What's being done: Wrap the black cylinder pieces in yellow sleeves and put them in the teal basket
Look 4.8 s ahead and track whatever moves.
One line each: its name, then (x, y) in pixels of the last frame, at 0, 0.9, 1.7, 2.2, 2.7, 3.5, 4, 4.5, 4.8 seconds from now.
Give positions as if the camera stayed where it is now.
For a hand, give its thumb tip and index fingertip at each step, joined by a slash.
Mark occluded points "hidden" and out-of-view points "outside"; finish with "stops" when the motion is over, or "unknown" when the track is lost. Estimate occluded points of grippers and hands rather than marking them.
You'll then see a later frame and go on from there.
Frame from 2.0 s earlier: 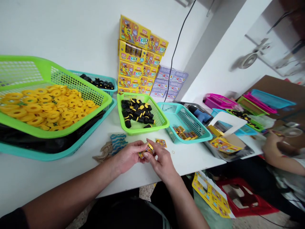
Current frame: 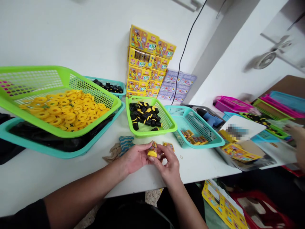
black cylinder with yellow cap: (152, 151) (154, 150) (156, 149) (168, 141) hidden hidden hidden hidden hidden
yellow printed sleeve: (153, 148) (154, 145) (156, 146) (167, 141) hidden hidden hidden hidden hidden
black cylinder with yellow cap: hidden hidden hidden hidden hidden hidden hidden (154, 127) (156, 143)
yellow printed sleeve: hidden hidden hidden hidden (150, 149) (152, 149) (150, 143) (152, 147) (152, 149)
left hand: (152, 143)/(158, 146) (154, 144)/(156, 150) (156, 146)/(157, 153) (159, 151)/(156, 151) (155, 152)/(150, 150) (155, 152)/(151, 152) (153, 145)/(145, 151) (152, 148)/(146, 152) (153, 148)/(148, 152)
right hand: (151, 157)/(155, 145) (157, 154)/(155, 146) (159, 155)/(157, 151) (164, 137)/(165, 136) unknown

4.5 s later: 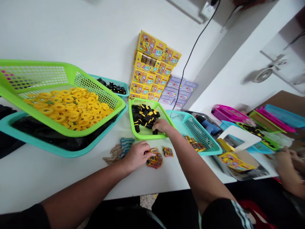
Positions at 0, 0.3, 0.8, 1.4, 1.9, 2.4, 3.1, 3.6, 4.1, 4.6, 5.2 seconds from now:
black cylinder with yellow cap: (155, 131) (159, 147) (164, 153) (161, 156) (161, 154) (160, 154) (158, 156) (157, 152) (153, 150) (152, 152) (155, 154)
yellow printed sleeve: (153, 151) (153, 153) (157, 157) (159, 160) (158, 161) (156, 162) (155, 161) (155, 150) (152, 148) (151, 149) (154, 154)
left hand: (153, 152)/(148, 156) (155, 152)/(149, 156) (156, 157)/(149, 160) (161, 162)/(154, 162) (161, 161)/(157, 158) (160, 157)/(159, 158) (157, 149)/(161, 154) (154, 141)/(155, 151) (151, 143)/(154, 145) (151, 143)/(153, 146) (156, 147)/(155, 151)
right hand: (153, 129)/(154, 128) (160, 142)/(158, 138) (164, 148)/(165, 149) (159, 151)/(162, 152) (156, 153)/(162, 153) (163, 155)/(160, 148) (155, 159)/(157, 151) (157, 156)/(158, 148) (154, 156)/(155, 148) (155, 154)/(153, 148) (156, 155)/(156, 150)

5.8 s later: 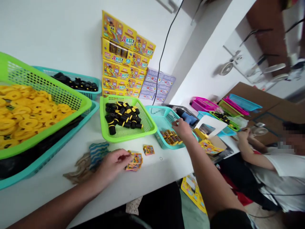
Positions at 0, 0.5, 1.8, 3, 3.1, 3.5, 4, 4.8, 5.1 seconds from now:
black cylinder with yellow cap: hidden hidden hidden hidden hidden (141, 139) (143, 162) stops
left hand: (133, 157)/(130, 160) (132, 161)/(129, 159) (133, 169)/(127, 165) (132, 157)/(126, 160) (133, 157)/(125, 160) (134, 160)/(126, 161) (137, 169)/(132, 167) (137, 172)/(136, 163) (137, 171)/(136, 163)
right hand: (173, 127)/(175, 124) (176, 125)/(177, 127) (138, 155)/(141, 158) (137, 126)/(138, 123) (135, 126)/(137, 123) (138, 140)/(141, 137) (139, 165)/(142, 161) (140, 167)/(143, 161) (137, 170)/(140, 160)

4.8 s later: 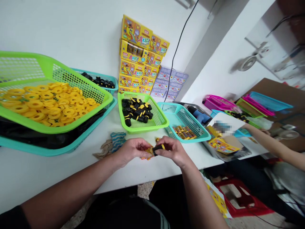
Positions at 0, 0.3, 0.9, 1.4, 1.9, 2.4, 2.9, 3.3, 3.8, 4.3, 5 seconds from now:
black cylinder with yellow cap: (159, 149) (157, 148) (150, 148) (148, 147) (149, 148) (148, 148) (150, 150) (149, 147) (148, 150) (150, 147) (143, 146)
yellow printed sleeve: (150, 151) (150, 151) (146, 154) (143, 154) (145, 153) (145, 155) (144, 158) (145, 153) (144, 155) (147, 144) (143, 142)
left hand: (153, 156)/(151, 150) (153, 155)/(151, 150) (151, 149)/(149, 148) (150, 149)/(146, 148) (153, 155)/(146, 149) (152, 157)/(145, 153) (149, 155)/(149, 154) (149, 147)/(149, 147) (148, 143)/(146, 147) (146, 136)/(145, 146) (143, 138)/(146, 139)
right hand: (156, 152)/(158, 148) (153, 155)/(155, 148) (150, 148)/(152, 145) (152, 145)/(153, 141) (149, 150)/(150, 147) (148, 150)/(151, 150) (153, 153)/(152, 146) (150, 152)/(149, 143) (147, 153)/(149, 146) (151, 151)/(150, 142) (146, 150)/(144, 142)

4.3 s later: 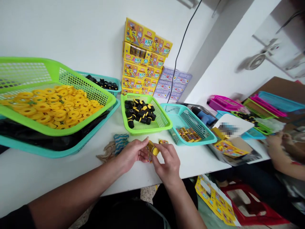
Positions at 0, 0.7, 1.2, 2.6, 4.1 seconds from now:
black cylinder with yellow cap: (153, 149) (146, 148) (148, 147) (150, 147) (149, 150)
left hand: (149, 138)/(148, 148) (146, 140)/(149, 141) (148, 141)/(151, 144) (149, 142)/(152, 145) (150, 144)/(148, 145)
right hand: (154, 154)/(153, 144) (150, 153)/(148, 144) (151, 153)/(149, 144) (152, 153)/(152, 145) (147, 154)/(151, 146)

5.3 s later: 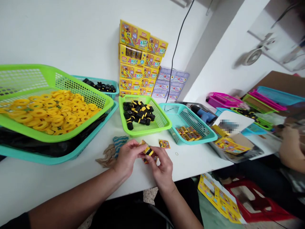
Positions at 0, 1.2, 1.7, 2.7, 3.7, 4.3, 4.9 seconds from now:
left hand: (148, 145)/(141, 149) (149, 143)/(150, 148) (150, 144)/(150, 149) (152, 147)/(152, 152) (149, 145)/(151, 147) (152, 147)/(152, 150) (151, 145)/(147, 146)

